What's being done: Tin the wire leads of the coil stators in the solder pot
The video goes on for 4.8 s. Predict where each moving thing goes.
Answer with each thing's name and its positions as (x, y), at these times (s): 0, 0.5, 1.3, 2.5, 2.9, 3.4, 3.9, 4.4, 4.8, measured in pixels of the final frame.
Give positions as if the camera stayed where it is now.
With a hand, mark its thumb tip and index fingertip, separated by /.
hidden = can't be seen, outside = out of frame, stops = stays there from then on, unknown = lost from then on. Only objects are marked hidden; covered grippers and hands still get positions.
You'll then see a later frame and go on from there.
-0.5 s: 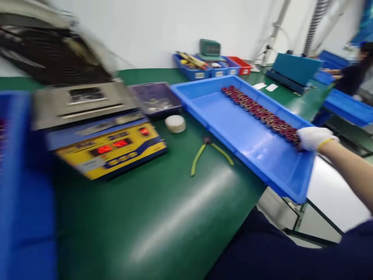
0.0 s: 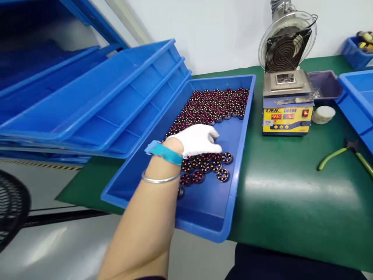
black coil stator: hidden (230, 125) (275, 141) (283, 141) (280, 140) (290, 126) (302, 41) (287, 63) (296, 47)
left hand: (223, 149)/(219, 139) (238, 132)/(235, 128) (283, 151)/(275, 130) (282, 164)/(273, 170) (294, 159)/(279, 156) (281, 137)/(275, 148) (299, 175)/(288, 171) (296, 178)/(287, 173) (297, 172)/(289, 165)

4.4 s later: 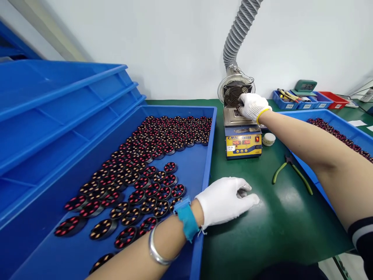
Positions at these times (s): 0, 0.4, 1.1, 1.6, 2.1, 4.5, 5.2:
black coil stator: (241, 105) (245, 96) (238, 156) (246, 107) (245, 105) hidden hidden
left hand: (258, 198)/(252, 194) (259, 192)/(252, 187) (244, 163)/(240, 159) (245, 163)/(241, 160) (248, 166)/(244, 162) (190, 226)/(197, 216) (177, 239)/(173, 222)
right hand: (241, 108)/(240, 102) (243, 102)/(243, 97) (236, 157)/(229, 155) (246, 109)/(246, 108) (244, 109)/(244, 107) (260, 205)/(255, 201) (254, 201)/(249, 198)

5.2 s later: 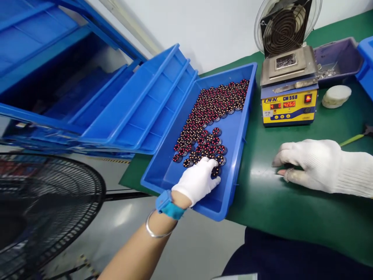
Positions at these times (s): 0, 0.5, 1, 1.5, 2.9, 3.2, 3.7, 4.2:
black coil stator: (214, 171) (216, 175) (222, 154) (271, 145) (286, 131) (284, 132) (280, 131) (279, 130)
left hand: (218, 178)/(216, 168) (224, 180)/(217, 170) (220, 150)/(230, 138) (271, 139)/(276, 125) (287, 158)/(270, 147) (287, 158)/(272, 168) (291, 156)/(287, 151) (299, 160)/(293, 147)
right hand: (282, 172)/(277, 168) (283, 177)/(280, 173) (278, 171)/(266, 153) (282, 147)/(281, 142) (287, 134)/(285, 123) (286, 133)/(284, 124) (283, 134)/(280, 121) (283, 132)/(281, 120)

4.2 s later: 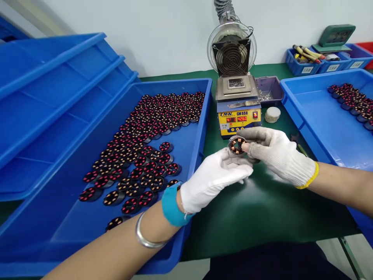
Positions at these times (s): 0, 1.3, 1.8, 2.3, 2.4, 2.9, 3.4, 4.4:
black coil stator: (237, 145) (241, 147) (248, 134) (246, 52) (242, 56) (239, 71) (207, 115) (241, 73)
left hand: (255, 170)/(250, 159) (232, 148)/(232, 166) (260, 193)/(240, 207) (257, 199)/(245, 203) (257, 200)/(245, 203) (256, 198)/(251, 191) (212, 135)/(207, 120) (226, 140)/(226, 133)
right hand: (240, 147)/(238, 135) (244, 150)/(241, 136) (250, 137)/(252, 124) (244, 63)/(242, 51) (241, 64)/(240, 54) (236, 71)/(236, 64) (209, 113)/(209, 100) (241, 74)/(246, 74)

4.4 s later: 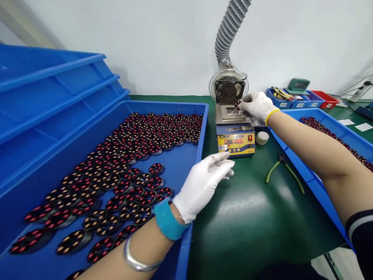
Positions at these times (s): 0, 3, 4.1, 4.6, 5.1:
black coil stator: hidden (231, 179) (216, 168) (216, 165) (225, 167)
right hand: (239, 106)/(242, 106) (246, 180)/(233, 153) (237, 188)/(231, 157) (235, 192)/(227, 177) (237, 175)/(232, 164)

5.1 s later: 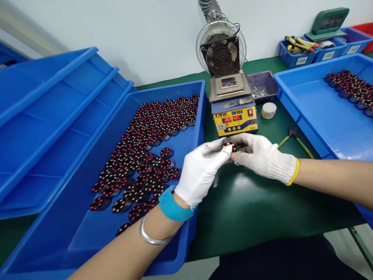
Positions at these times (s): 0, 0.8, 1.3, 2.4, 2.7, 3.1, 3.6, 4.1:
black coil stator: (229, 146) (235, 147) (235, 141) (230, 151) (233, 146) (233, 147) (241, 123) (228, 59)
left hand: (231, 148)/(228, 141) (216, 156)/(217, 160) (243, 168)/(236, 165) (242, 165)/(240, 172) (214, 153)/(218, 160) (223, 158)/(219, 173) (245, 178)/(242, 185) (248, 187)/(244, 186)
right hand: (230, 156)/(226, 145) (237, 153)/(233, 147) (235, 145)/(237, 141) (231, 154)/(231, 148) (235, 151)/(236, 145) (235, 152)/(236, 144) (243, 127)/(242, 121) (228, 65)/(231, 54)

